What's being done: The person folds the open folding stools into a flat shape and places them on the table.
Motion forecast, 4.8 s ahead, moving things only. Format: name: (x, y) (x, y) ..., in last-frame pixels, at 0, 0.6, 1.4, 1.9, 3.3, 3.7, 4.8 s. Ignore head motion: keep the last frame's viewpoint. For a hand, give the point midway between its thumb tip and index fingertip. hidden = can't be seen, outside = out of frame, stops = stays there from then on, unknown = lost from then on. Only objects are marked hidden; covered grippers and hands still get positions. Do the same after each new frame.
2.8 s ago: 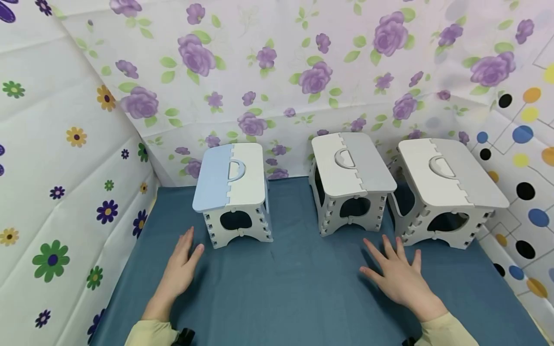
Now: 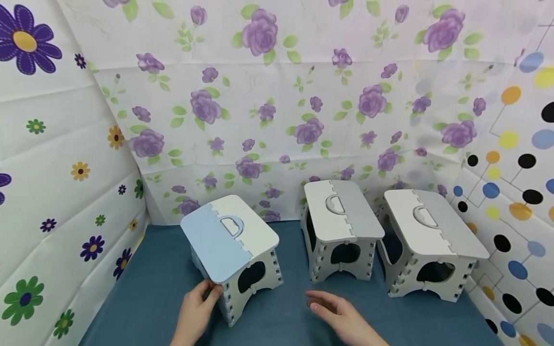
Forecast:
blue and white folding stool: (232, 256) (231, 265) (237, 278) (237, 278) (246, 274) stops
left hand: (221, 282) (239, 293) (277, 285) (280, 306) (174, 253) (181, 263) (204, 303)
right hand: (304, 295) (304, 293) (283, 269) (273, 267) (282, 259) (283, 259) (287, 285)

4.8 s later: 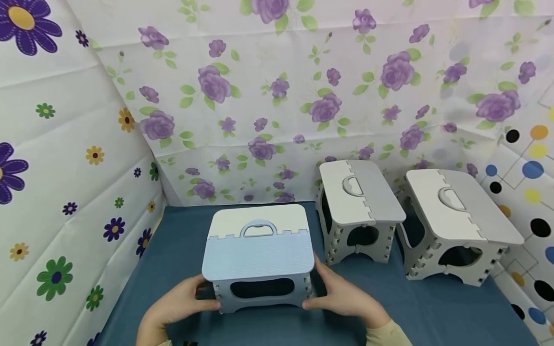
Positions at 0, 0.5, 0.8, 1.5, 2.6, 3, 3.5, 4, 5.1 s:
left hand: (221, 283) (230, 279) (233, 279) (235, 279) (232, 282) (232, 281) stops
right hand: (301, 269) (297, 272) (294, 277) (293, 279) stops

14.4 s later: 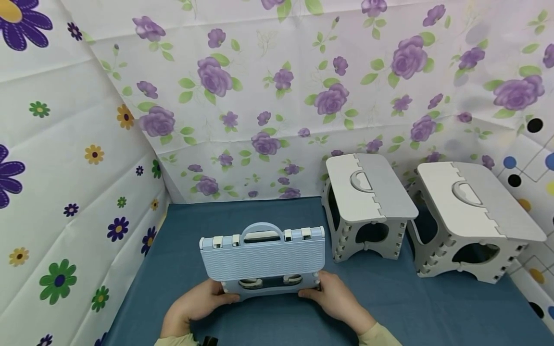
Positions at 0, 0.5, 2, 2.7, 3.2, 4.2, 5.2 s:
blue and white folding stool: (264, 262) (265, 262) (266, 265) (266, 266) (265, 264) (261, 242) (230, 244)
left hand: (240, 279) (236, 281) (235, 280) (236, 280) (238, 278) (226, 267) (188, 257)
right hand: (293, 281) (295, 282) (304, 278) (305, 280) (303, 279) (294, 276) (256, 270)

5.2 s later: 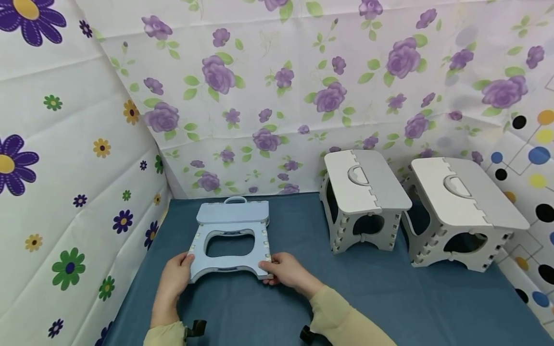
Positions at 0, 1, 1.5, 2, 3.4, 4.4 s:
blue and white folding stool: (231, 237) (204, 235) stops
left hand: (190, 251) (174, 253) (180, 257) (180, 256) (172, 252) (162, 253)
right hand: (258, 262) (225, 270) (229, 264) (230, 263) (277, 250) (388, 203)

